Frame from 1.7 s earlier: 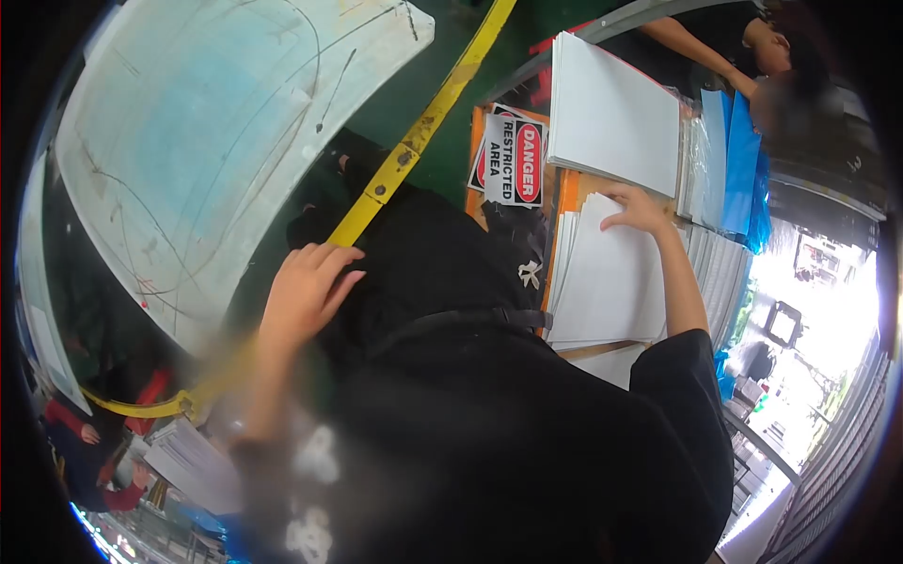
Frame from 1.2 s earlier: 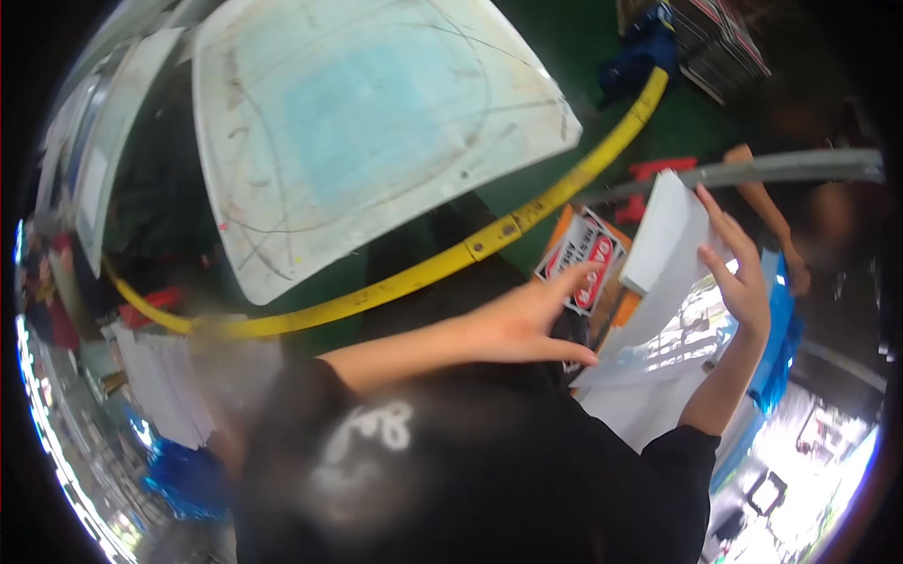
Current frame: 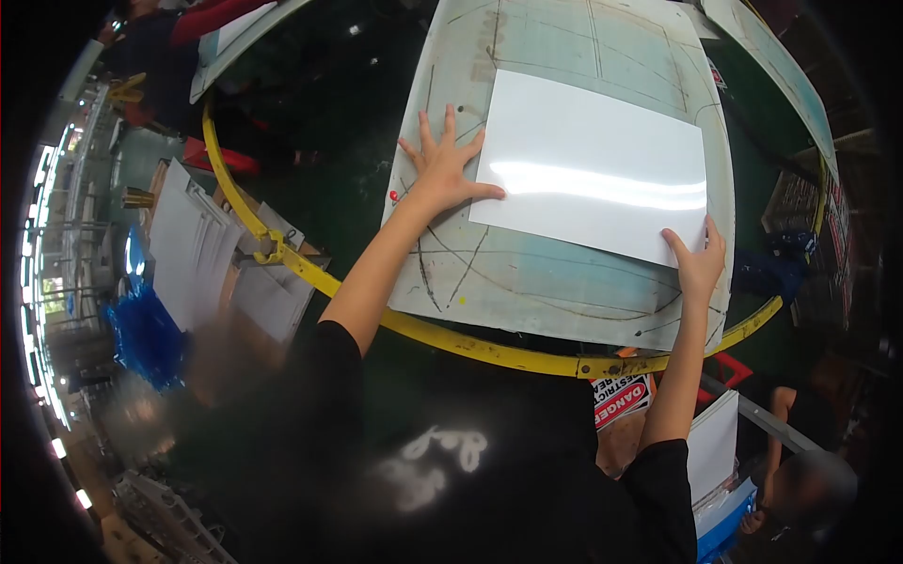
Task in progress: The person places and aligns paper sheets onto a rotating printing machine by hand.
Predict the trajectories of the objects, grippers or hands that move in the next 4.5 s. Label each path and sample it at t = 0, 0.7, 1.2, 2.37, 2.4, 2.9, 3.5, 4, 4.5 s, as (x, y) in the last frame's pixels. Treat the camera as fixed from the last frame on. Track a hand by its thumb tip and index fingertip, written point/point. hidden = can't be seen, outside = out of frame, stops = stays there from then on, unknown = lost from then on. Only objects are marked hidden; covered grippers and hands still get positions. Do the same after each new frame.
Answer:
glossy white sheet: hidden hidden hidden (626, 504) (627, 505) (619, 533) (716, 538) (718, 324) (622, 171)
left hand: (502, 201)/(482, 136) (501, 201)/(483, 146) (500, 200)/(483, 145) (575, 417)/(594, 407) (581, 420)/(600, 412) (604, 457)/(621, 454) (642, 538)/(665, 521) (574, 344)/(582, 307) (525, 216)/(510, 160)
right hand: (667, 230)/(708, 216) (661, 227)/(701, 213) (660, 226)/(699, 211) (621, 508)/(655, 485) (621, 508)/(653, 485) (666, 521)/(658, 527) (761, 523)/(767, 511) (753, 428)/(773, 415) (694, 256)/(738, 251)

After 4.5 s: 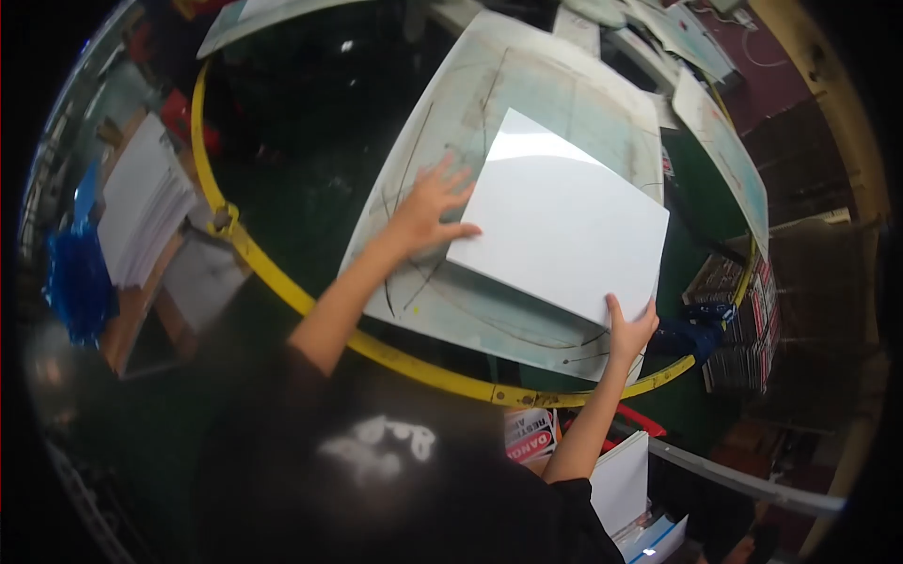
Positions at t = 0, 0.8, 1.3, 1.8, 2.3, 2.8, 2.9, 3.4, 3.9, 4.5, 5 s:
glossy white sheet: (562, 219) (507, 195) (502, 198) (498, 200) (493, 200) (506, 202) (512, 201) (526, 205) (528, 203) (449, 176) (449, 176)
left hand: (476, 237)/(473, 191) (443, 223)/(440, 182) (442, 224)/(443, 187) (444, 220)/(443, 185) (443, 219)/(444, 185) (444, 216)/(445, 182) (443, 215)/(445, 183) (445, 215)/(446, 182) (443, 216)/(446, 182) (434, 368)/(431, 364) (533, 443)/(556, 445)
right hand: (612, 298)/(653, 299) (582, 267)/(627, 266) (581, 269)/(625, 268) (582, 270)/(626, 269) (578, 270)/(622, 275) (574, 268)/(621, 272) (573, 266)/(620, 272) (576, 267)/(621, 274) (572, 276)/(591, 259) (543, 514)/(565, 496) (543, 535)/(570, 524)

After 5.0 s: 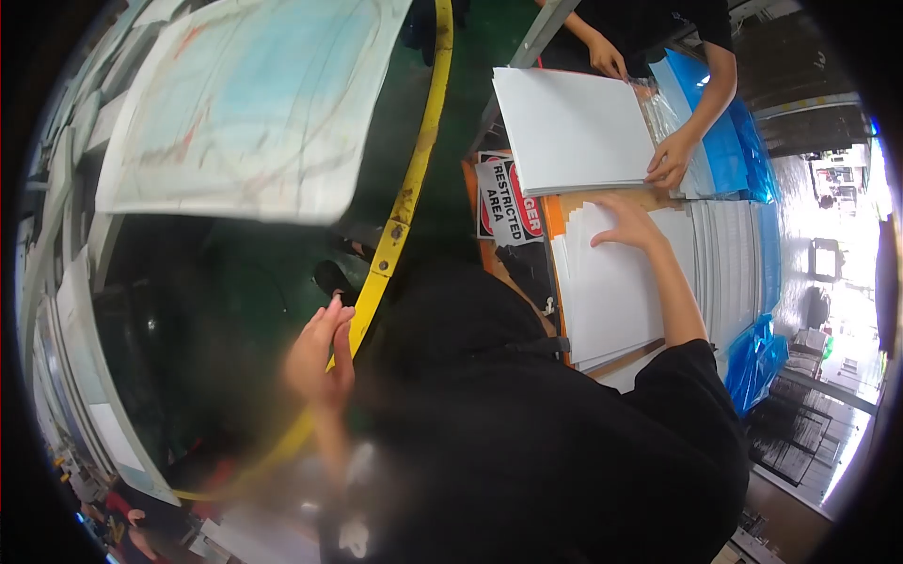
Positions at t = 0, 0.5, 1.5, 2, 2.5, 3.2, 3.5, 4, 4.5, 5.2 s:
glossy white sheet: (615, 282) (624, 275) (120, 396) (138, 310) (152, 290) (157, 292) (154, 295) (156, 293) (158, 290) (127, 410)
left hand: (338, 321)/(334, 299) (430, 359)/(401, 349) (270, 340)/(245, 322) (165, 344)/(149, 340) (195, 324)/(163, 324) (197, 321)/(167, 324) (197, 322)/(170, 323) (195, 323)/(171, 323) (194, 322)/(169, 322) (192, 416)/(169, 419)
right hand: (596, 242)/(595, 199) (628, 183)/(635, 187) (121, 264)/(105, 205) (226, 179)/(237, 117) (222, 206)/(225, 138) (228, 204)/(229, 140) unknown

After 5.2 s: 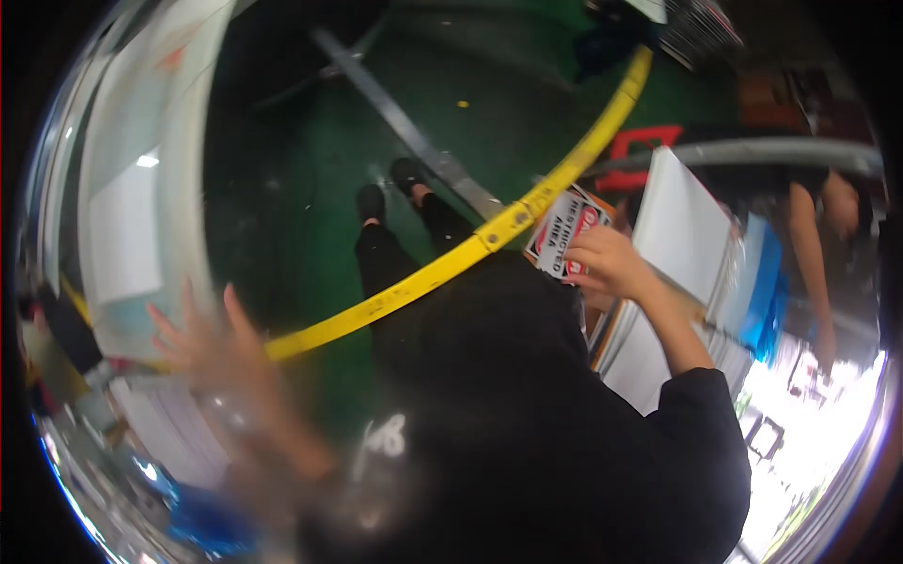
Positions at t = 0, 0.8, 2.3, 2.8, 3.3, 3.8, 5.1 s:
glossy white sheet: (684, 226) (713, 242) (307, 84) (301, 92) (295, 97) (288, 101) (269, 128)
left hand: (221, 287)/(185, 276) (591, 277)/(588, 237) (266, 172)/(234, 157) (265, 175)/(235, 159) (265, 174)/(232, 156) (263, 173)/(236, 161) (506, 310)/(499, 296)
right hand: (576, 284)/(570, 258) (694, 279)/(705, 255) (444, 77)/(474, 52) (440, 87)/(474, 60) (445, 91)/(481, 62) (439, 87)/(477, 58) (650, 270)/(649, 230)

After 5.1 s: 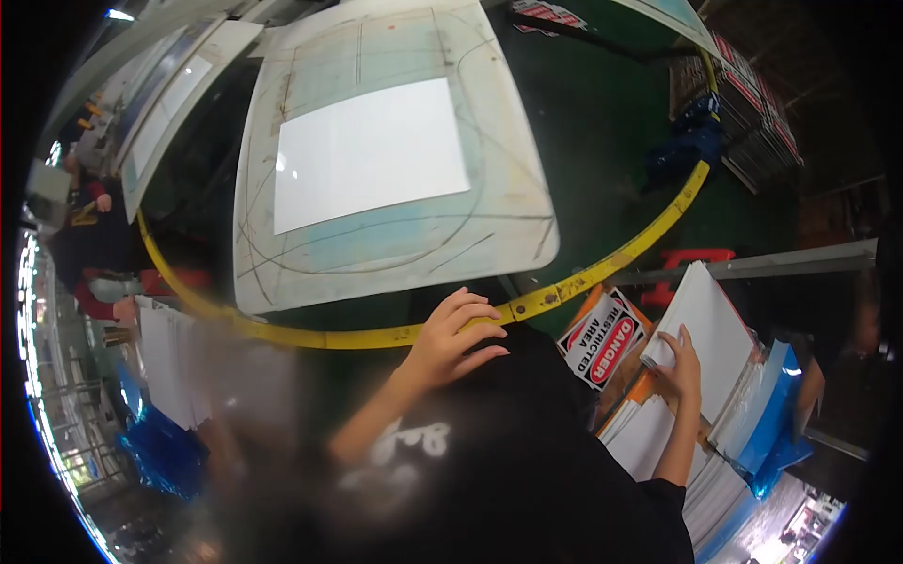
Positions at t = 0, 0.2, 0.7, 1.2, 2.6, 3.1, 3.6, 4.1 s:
glossy white sheet: (704, 336) (705, 338) (766, 361) (608, 231) (372, 137) (374, 136) (377, 134) (392, 132)
left hand: (501, 352)/(498, 335) (510, 354)/(510, 339) (672, 434)/(690, 381) (515, 290)/(529, 278) (344, 186)/(329, 164) stops
right hand: (658, 374)/(664, 334) (685, 370)/(691, 336) (684, 418)/(708, 409) (639, 329)/(721, 310) (500, 138)/(524, 92) (497, 137)/(521, 95) (498, 139)/(517, 100) (497, 141)/(508, 116)

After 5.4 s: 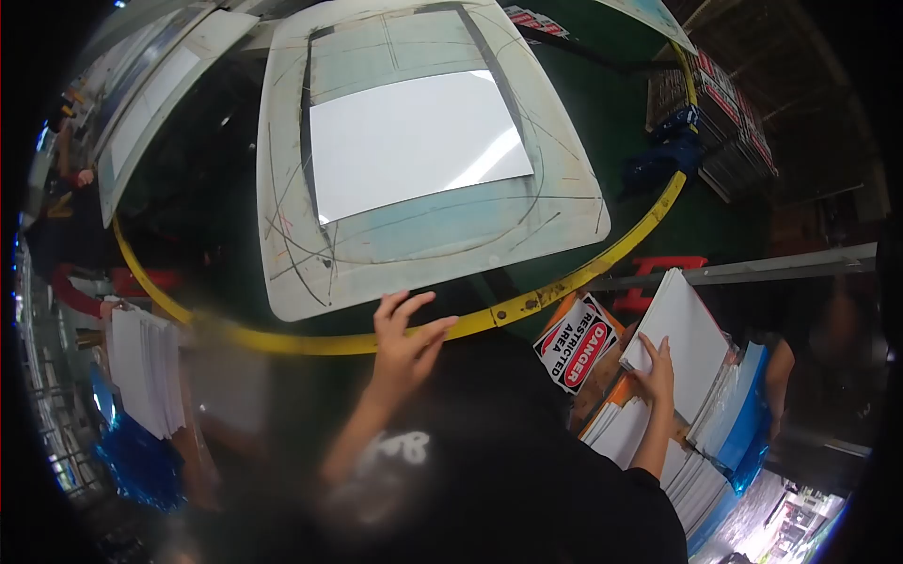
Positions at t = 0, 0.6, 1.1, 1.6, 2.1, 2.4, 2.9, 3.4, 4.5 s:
glossy white sheet: (683, 338) (714, 349) (725, 353) (530, 190) (396, 131) (391, 136) (391, 138) (391, 140) (403, 140)
left hand: (440, 336)/(451, 322) (549, 381)/(560, 359) (663, 402)/(677, 374) (436, 252)/(427, 233) (330, 189)/(305, 163) (335, 188)/(310, 165) stops
right hand: (630, 377)/(643, 334) (692, 385)/(708, 368) (635, 403)/(664, 391) (631, 259)/(681, 236) (503, 156)/(533, 138) (494, 152)/(527, 133) (491, 150)/(520, 133) (489, 153)/(519, 136) (491, 160)/(496, 142)

